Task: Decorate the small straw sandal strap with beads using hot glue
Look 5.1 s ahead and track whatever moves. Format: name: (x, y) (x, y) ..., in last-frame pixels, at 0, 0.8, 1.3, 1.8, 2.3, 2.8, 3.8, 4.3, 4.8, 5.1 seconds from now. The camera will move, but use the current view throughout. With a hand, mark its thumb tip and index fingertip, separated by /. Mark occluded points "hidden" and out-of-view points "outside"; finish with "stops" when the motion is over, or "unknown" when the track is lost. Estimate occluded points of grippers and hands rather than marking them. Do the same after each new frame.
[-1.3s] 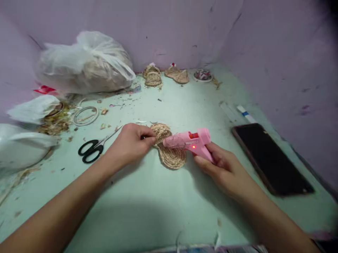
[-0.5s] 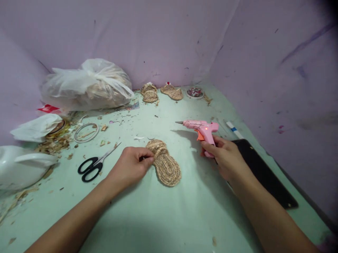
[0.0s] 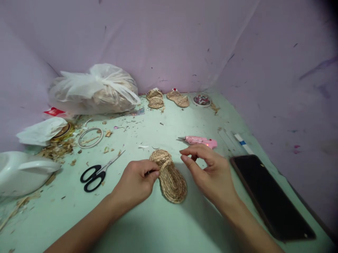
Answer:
left hand: (158, 172)/(160, 179) (155, 171)/(158, 178) (144, 183)/(157, 184) (144, 174)/(159, 173) (162, 167)/(164, 161) (159, 171)/(165, 173) (158, 162)/(154, 175) (156, 160)/(157, 175) (160, 173)/(161, 179) (160, 171)/(161, 176)
right hand: (185, 156)/(181, 156) (181, 159)/(176, 156) (188, 161)/(183, 160) (177, 170)/(165, 168) (175, 166)/(166, 167) (180, 167)/(177, 168) (184, 161)/(180, 160) (174, 163)/(172, 164) (177, 164)/(174, 163) (179, 164)/(172, 163)

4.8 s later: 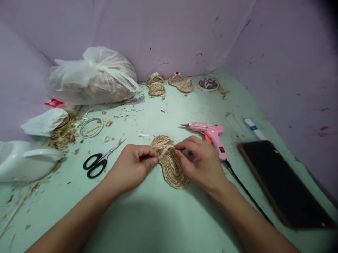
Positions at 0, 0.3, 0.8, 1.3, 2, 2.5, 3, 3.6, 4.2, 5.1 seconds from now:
left hand: (158, 160)/(160, 166) (159, 158)/(160, 163) (159, 158)/(161, 162) (153, 151)/(155, 151) (157, 152)/(160, 151) (157, 152)/(161, 151) (157, 152)/(161, 152) (156, 152)/(160, 153) (157, 152)/(160, 151) (158, 162)/(158, 164)
right hand: (178, 151)/(174, 150) (179, 152)/(173, 151) (174, 153)/(165, 149) (169, 157)/(166, 158) (166, 158)/(163, 162) (165, 159)/(164, 163) (163, 160)/(161, 166) (167, 157)/(163, 164) (170, 155)/(166, 148) (181, 155)/(185, 145)

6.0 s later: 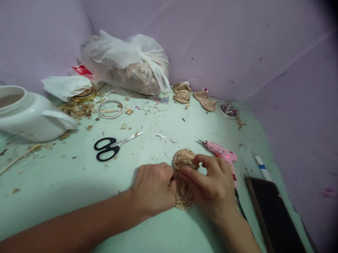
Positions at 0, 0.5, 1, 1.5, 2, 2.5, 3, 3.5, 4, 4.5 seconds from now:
small woven straw sandal: (183, 179) (182, 179) (182, 180) (185, 178) (189, 180) (190, 180) (189, 180) (200, 179) (193, 173) (196, 177)
left hand: (173, 178)/(169, 184) (173, 179)/(172, 182) (172, 179)/(171, 184) (176, 175)/(170, 182) (186, 159)/(185, 164) (185, 165)/(187, 163) (184, 164)/(186, 161) (187, 163)/(186, 162) (187, 171)/(184, 176) (192, 179)/(188, 184)
right hand: (187, 169)/(182, 169) (185, 166)/(178, 169) (183, 167)/(176, 171) (211, 168)/(207, 165) (201, 168)/(199, 169) (203, 169)/(206, 165) (198, 166)/(199, 163) (215, 177)/(211, 179) (193, 183)/(192, 190) (200, 188)/(199, 181)

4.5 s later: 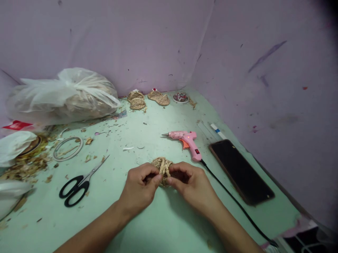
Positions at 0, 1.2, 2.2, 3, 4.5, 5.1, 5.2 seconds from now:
small woven straw sandal: (165, 171) (168, 180) (165, 178) (168, 180) (164, 174) stops
left hand: (160, 175)/(159, 182) (144, 164)/(145, 165) (156, 171)/(156, 171) (154, 174)/(155, 175) (150, 181)/(154, 181) stops
right hand: (168, 180)/(167, 174) (184, 174)/(179, 175) (168, 166)/(165, 163) (175, 183)/(170, 184) (167, 189)/(168, 190) (166, 186)/(165, 189) (166, 186)/(164, 189)

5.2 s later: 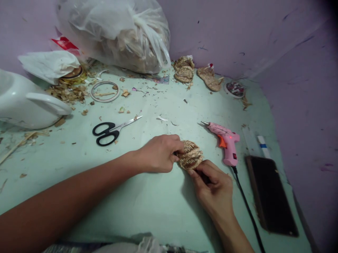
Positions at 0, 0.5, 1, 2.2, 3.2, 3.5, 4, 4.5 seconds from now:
small woven straw sandal: (191, 157) (192, 159) (192, 159) (199, 167) (200, 163) (202, 173) (202, 173) (203, 170)
left hand: (175, 157)/(180, 160) (176, 157)/(181, 159) (177, 156)/(182, 158) (178, 156)/(182, 158) (179, 157)/(182, 159) (173, 146)/(183, 147) (175, 144)/(178, 147) (188, 167)/(196, 157)
right hand: (192, 170)/(188, 171) (190, 174)/(189, 166) (194, 173)/(189, 171) (240, 180)/(239, 173) (206, 185)/(204, 179) (219, 181)/(217, 175) (269, 166)/(264, 161) (225, 150)/(234, 150)

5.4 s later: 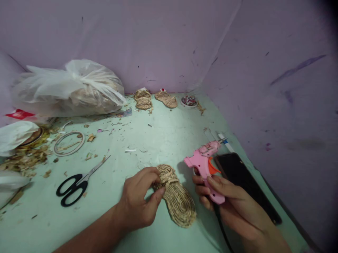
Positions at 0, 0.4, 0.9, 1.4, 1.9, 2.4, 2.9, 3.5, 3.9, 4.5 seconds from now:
pink hot glue gun: (203, 160) (222, 149) (213, 169) (208, 186) (208, 189) (207, 189) (208, 188) (206, 189) (209, 188) (200, 147)
left hand: (159, 189)/(160, 186) (157, 185)/(159, 187) (155, 186)/(154, 181) stops
right hand: (207, 178)/(200, 180) (218, 162)/(214, 157) (210, 190)/(202, 180) (207, 201)/(206, 205) (209, 203)/(200, 190) (208, 203)/(200, 190) (208, 203)/(199, 187) (208, 204)/(197, 188) (209, 203)/(199, 187) (200, 154)/(199, 157)

